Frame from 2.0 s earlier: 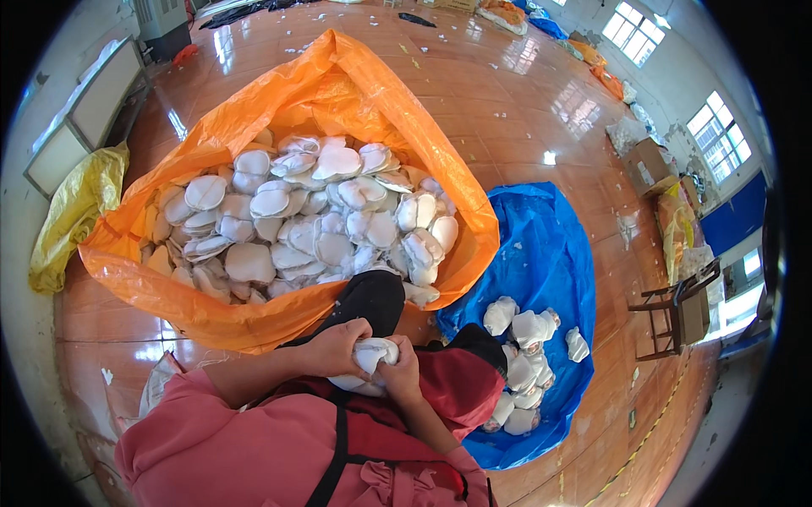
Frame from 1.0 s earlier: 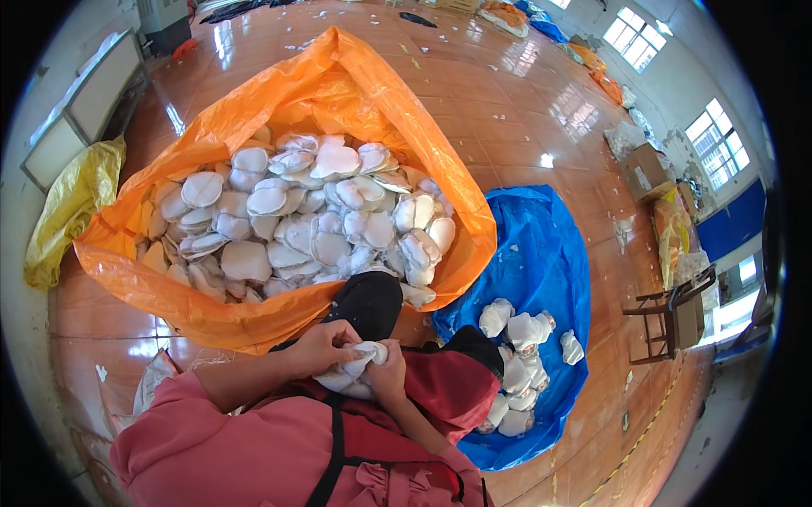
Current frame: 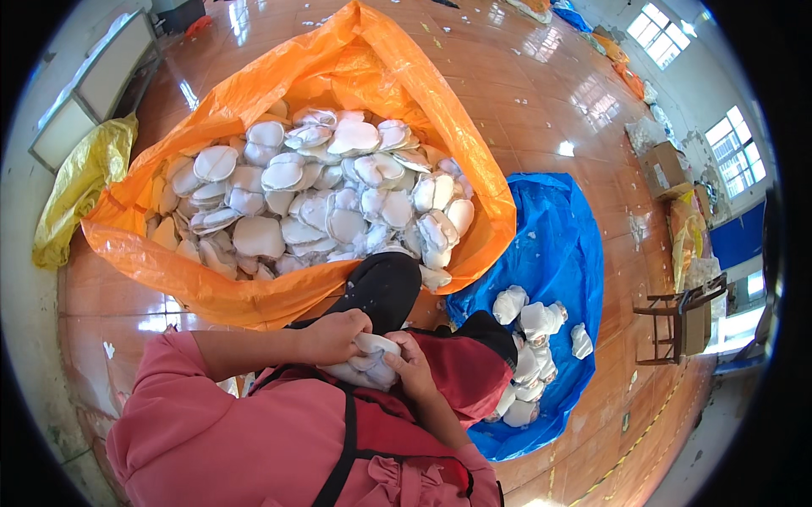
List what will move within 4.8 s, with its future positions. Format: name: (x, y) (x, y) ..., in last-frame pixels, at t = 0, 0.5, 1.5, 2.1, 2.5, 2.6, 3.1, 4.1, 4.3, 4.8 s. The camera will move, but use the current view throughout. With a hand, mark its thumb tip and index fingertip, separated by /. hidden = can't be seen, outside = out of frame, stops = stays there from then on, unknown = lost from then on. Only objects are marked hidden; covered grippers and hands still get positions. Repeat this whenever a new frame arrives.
white fabric piece: (368, 361) (367, 363) (366, 363) (368, 372) (353, 364) (351, 363) (363, 372) (350, 358) (344, 358) (345, 354)
left hand: (364, 352)/(364, 333) (354, 350)/(359, 342) (347, 375)/(358, 361) (370, 363)/(368, 355) (354, 347)/(346, 342) (352, 352)/(346, 348) (359, 362)/(360, 358) (317, 358)/(319, 356) (311, 359)/(316, 356) (321, 365)/(324, 355)
right hand: (382, 359)/(384, 341) (375, 370)/(380, 356) (376, 372)/(374, 364) (372, 380)/(376, 368) (362, 374)/(367, 361) (360, 377)/(364, 361) (376, 393)/(388, 362) (356, 377)/(364, 354) (351, 376)/(358, 351) (360, 374)/(374, 346)

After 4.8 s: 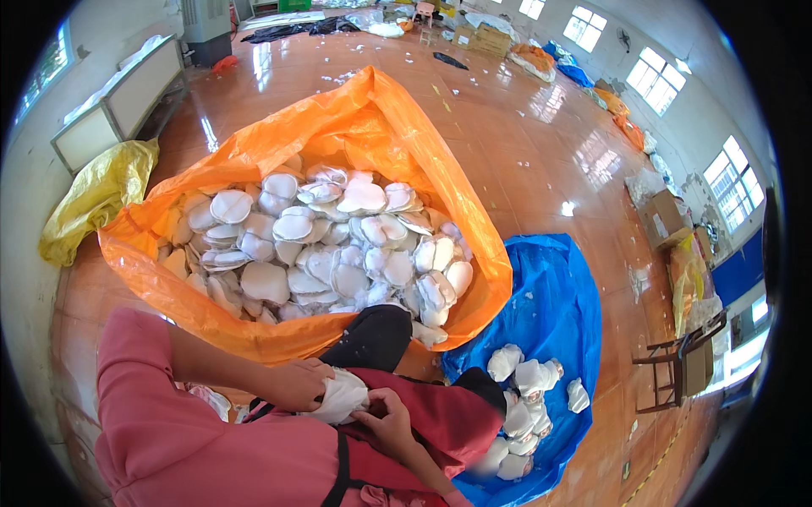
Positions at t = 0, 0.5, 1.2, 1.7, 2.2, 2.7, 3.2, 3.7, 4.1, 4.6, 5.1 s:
white fabric piece: (340, 397) (371, 388) (374, 409) (377, 411) (388, 431) (397, 421) (409, 391) (412, 396) (412, 401) (398, 402) (395, 400)
left hand: (316, 405)/(320, 396) (360, 378)/(375, 383) (374, 402)/(384, 406) (370, 422)/(389, 416) (381, 432)/(388, 434) (366, 423)/(379, 414) (406, 386)/(393, 378) (403, 380)/(410, 374) (407, 392)/(424, 393) (395, 398)/(404, 394) (396, 390)/(399, 388)
right hand: (352, 416)/(368, 392) (381, 403)/(395, 377) (379, 412)/(385, 387) (384, 423)/(391, 382) (393, 433)/(392, 412) (424, 402)/(430, 399) (421, 400)/(438, 373) (423, 405)/(443, 376) (425, 403)/(442, 370) (420, 396)/(430, 369) (410, 393)/(414, 388)

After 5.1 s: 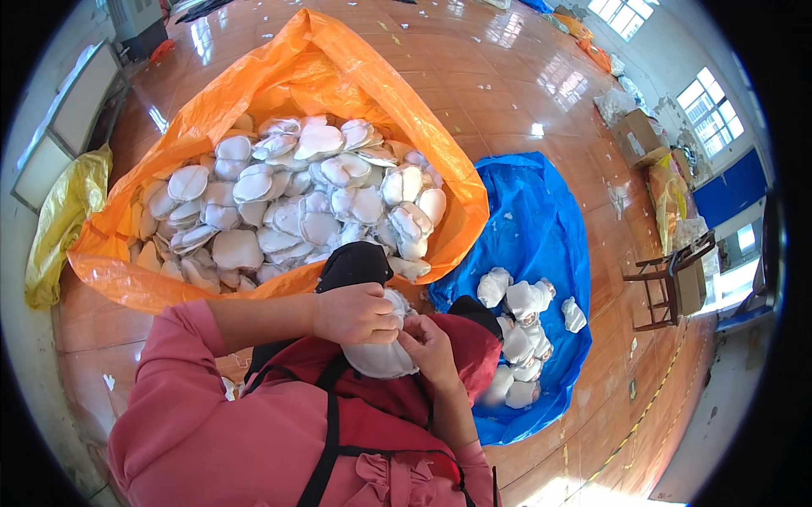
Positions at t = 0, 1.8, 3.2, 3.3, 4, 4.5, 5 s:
left hand: (381, 334)/(383, 331) (383, 352)/(384, 353) (374, 380)/(380, 370) (371, 380)/(380, 368) (382, 379)/(375, 361) (391, 391)/(376, 369) (384, 391)/(378, 368)
right hand: (398, 334)/(401, 328) (412, 332)/(410, 325) (398, 328)/(397, 324) (398, 329)/(397, 324) (383, 348)/(396, 319) (388, 343)/(386, 336) (397, 366)/(395, 361)

